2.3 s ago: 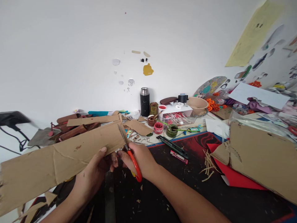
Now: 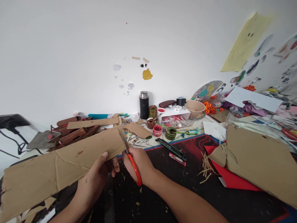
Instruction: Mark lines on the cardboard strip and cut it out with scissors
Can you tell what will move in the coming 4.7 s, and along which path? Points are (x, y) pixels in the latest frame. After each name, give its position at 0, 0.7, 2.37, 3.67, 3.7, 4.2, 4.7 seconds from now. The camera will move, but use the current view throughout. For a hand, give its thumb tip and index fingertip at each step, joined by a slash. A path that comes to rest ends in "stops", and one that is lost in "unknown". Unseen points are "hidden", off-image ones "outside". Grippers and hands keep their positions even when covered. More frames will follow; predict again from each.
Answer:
long brown cardboard strip: (72, 163) (72, 163) (71, 163) (83, 135) (86, 136) (104, 136) hidden
scissors with red and yellow handles: (129, 155) (129, 156) (129, 155) (140, 144) (140, 143) (135, 148) (131, 151)
left hand: (109, 151)/(115, 163) (110, 151)/(115, 163) (109, 151)/(115, 161) (99, 148)/(93, 142) (100, 150)/(95, 143) (113, 153)/(111, 152) unknown
right hand: (122, 153)/(123, 162) (120, 153)/(122, 163) (111, 160)/(120, 153) (132, 133)/(131, 141) (131, 133)/(131, 141) (120, 146)/(127, 149) (118, 148)/(125, 152)

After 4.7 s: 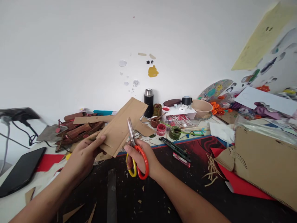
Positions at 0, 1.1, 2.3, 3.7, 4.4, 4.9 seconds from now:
long brown cardboard strip: hidden (106, 116) (117, 122) (119, 124) stops
scissors with red and yellow handles: (135, 149) (126, 160) (122, 170) stops
right hand: (122, 145)/(128, 150) (116, 159)/(113, 164) (108, 177)/(111, 175) (105, 176)/(113, 178) (107, 178)/(113, 179) (107, 179)/(113, 179)

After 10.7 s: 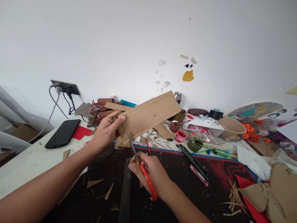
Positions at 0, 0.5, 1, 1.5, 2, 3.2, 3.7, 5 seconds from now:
right hand: (124, 166)/(131, 168) (124, 166)/(131, 169) (124, 166)/(130, 169) (126, 166)/(131, 168) (127, 165)/(131, 168) (132, 162)/(138, 170) (125, 166)/(130, 167) (134, 161)/(137, 170)

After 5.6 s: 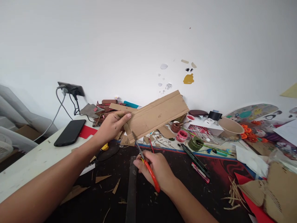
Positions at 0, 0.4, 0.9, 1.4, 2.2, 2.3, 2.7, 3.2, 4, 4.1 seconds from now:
long brown cardboard strip: (155, 116) (158, 120) (157, 119) (158, 120) (158, 120) (158, 120) (159, 120) (159, 121) (157, 122) (157, 122)
right hand: (134, 162)/(136, 164) (130, 166)/(135, 162) (134, 160)/(138, 164) (136, 159)/(142, 166) (131, 165)/(135, 163) (129, 168)/(134, 163) (127, 175)/(133, 161) (126, 172)/(133, 162) (136, 158)/(143, 167) (137, 157)/(143, 166)

